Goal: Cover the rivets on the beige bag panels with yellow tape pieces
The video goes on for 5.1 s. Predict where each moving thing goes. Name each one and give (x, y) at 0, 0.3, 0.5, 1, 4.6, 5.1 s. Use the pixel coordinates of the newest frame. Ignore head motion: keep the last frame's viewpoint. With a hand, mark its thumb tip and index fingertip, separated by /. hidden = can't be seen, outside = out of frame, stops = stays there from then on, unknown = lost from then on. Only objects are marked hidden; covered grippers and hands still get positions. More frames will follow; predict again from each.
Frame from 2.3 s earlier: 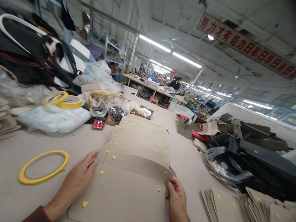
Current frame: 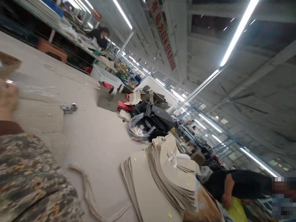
beige fabric tie strip: (89, 196) (89, 196) (89, 196) (89, 196) (88, 194) outside

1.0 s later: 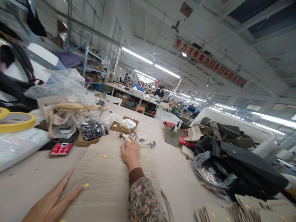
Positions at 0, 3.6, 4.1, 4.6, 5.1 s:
fanned stack of riveted beige panels: (105, 182) outside stops
beige fabric tie strip: (167, 206) (173, 204) outside stops
right hand: (122, 146)/(125, 141) outside unknown

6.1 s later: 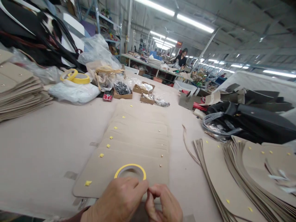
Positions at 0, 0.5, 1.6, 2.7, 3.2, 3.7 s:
thin yellow tape roll: (130, 176) (142, 169) (139, 171) hidden hidden hidden
small yellow tape piece: hidden (166, 187) (160, 189) hidden hidden (159, 200)
left hand: (139, 186)/(142, 198) (147, 184)/(152, 189) (143, 184)/(147, 190) unknown
right hand: (152, 192)/(147, 196) (166, 185)/(165, 190) (165, 196)/(160, 198) (157, 194)/(150, 190) unknown

